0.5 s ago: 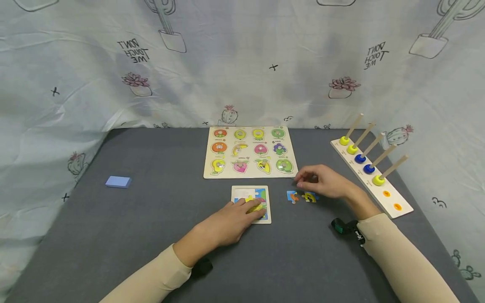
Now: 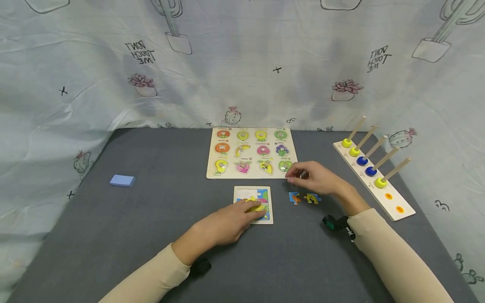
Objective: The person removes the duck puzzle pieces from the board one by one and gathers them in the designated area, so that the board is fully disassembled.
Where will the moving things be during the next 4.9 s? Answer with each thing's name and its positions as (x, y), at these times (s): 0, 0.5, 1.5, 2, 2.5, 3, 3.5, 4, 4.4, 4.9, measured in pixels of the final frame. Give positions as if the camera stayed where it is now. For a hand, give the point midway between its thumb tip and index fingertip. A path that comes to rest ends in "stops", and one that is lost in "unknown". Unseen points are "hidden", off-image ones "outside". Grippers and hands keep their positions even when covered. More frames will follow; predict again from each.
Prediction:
blue-green jigsaw piece with pink tab: (263, 194) (263, 194) (263, 194) (263, 194) (263, 194) (265, 195) (265, 193) (271, 190) (281, 190) (301, 191)
right hand: (286, 181) (272, 185) (250, 193) (251, 194) (252, 194) (255, 192) (261, 190) (266, 185) (278, 184) (299, 185)

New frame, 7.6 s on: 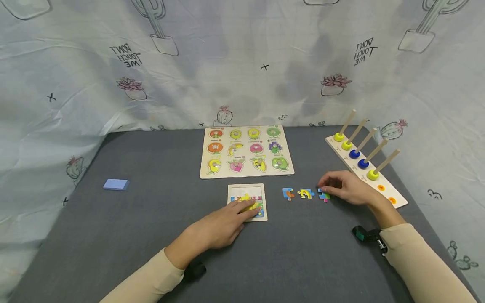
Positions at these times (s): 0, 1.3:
right hand: (320, 190) (304, 184)

